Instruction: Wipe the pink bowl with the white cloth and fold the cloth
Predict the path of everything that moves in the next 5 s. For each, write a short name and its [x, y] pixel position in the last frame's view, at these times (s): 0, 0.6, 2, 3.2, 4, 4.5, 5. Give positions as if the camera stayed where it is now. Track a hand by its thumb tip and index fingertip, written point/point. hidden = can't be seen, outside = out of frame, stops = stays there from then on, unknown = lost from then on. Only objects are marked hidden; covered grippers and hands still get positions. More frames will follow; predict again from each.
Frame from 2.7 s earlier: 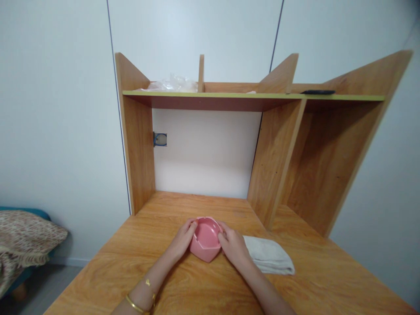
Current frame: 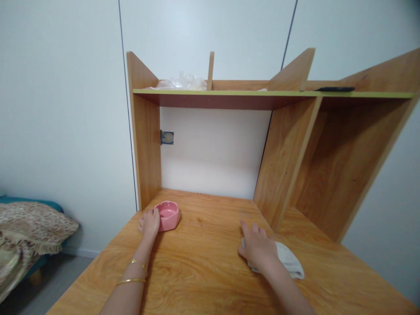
white cloth: [282, 259] [263, 255] [209, 250] hidden [154, 241] stops
left hand: [155, 208]/[156, 211] [184, 215]/[188, 204] [192, 246]/[200, 239] unknown
right hand: [245, 246]/[242, 224] [236, 243]/[230, 226] [224, 234]/[223, 224] [225, 239]/[222, 233] [222, 237]/[223, 227] [219, 242]/[222, 230] [219, 243]/[221, 231]

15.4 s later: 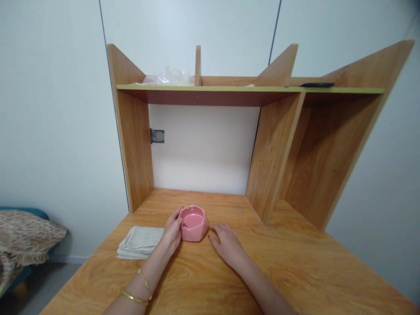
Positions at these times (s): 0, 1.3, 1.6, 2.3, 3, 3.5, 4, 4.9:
pink bowl: [193, 223] hidden hidden [195, 228] [196, 226] [196, 225] [199, 227] [205, 230]
white cloth: [141, 242] [141, 242] [141, 242] [191, 188] [230, 226] [232, 222] [228, 215] [235, 231]
right hand: [212, 236]/[209, 231] [166, 230]/[166, 226] [161, 236]/[162, 236] [198, 198]/[199, 196] [234, 214]/[239, 222] [237, 212]/[238, 211] [237, 210]/[236, 211] [212, 228]/[217, 212]

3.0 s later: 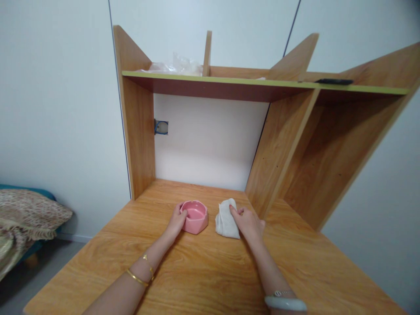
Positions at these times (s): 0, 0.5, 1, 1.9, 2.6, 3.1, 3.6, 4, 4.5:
pink bowl: [194, 217] [195, 216] [197, 218] [203, 222] [203, 213] [197, 206] [201, 217] [202, 220] [210, 206]
white cloth: [227, 220] [229, 215] [228, 208] [233, 223] [236, 225] [230, 224] [236, 224] [235, 225] [235, 230]
right hand: [232, 208]/[236, 217] [235, 206]/[236, 206] [236, 205]/[235, 205] [210, 220]/[216, 206] [215, 216]/[222, 203] [208, 212]/[214, 203] [213, 216]/[225, 201] [211, 216]/[221, 203] [216, 213]/[223, 201]

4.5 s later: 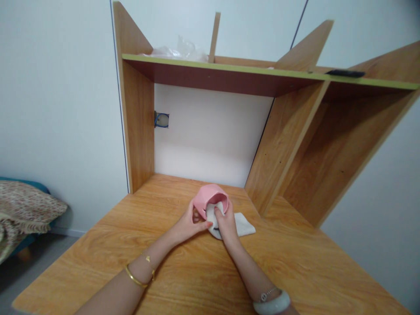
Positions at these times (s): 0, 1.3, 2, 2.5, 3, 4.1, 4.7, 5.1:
pink bowl: [211, 200] [203, 212] [205, 217] [206, 209] [203, 211] [204, 209] [202, 221] [201, 212]
white cloth: [236, 225] [226, 225] [234, 225] [238, 224] [237, 225] [239, 228] [242, 228] [239, 230]
left hand: [211, 221]/[201, 198] [205, 217]/[198, 200] [202, 222]/[200, 201] [209, 222]/[196, 194] [204, 220]/[199, 199] [210, 224]/[196, 195] [204, 223]/[207, 201] [199, 207]/[190, 188]

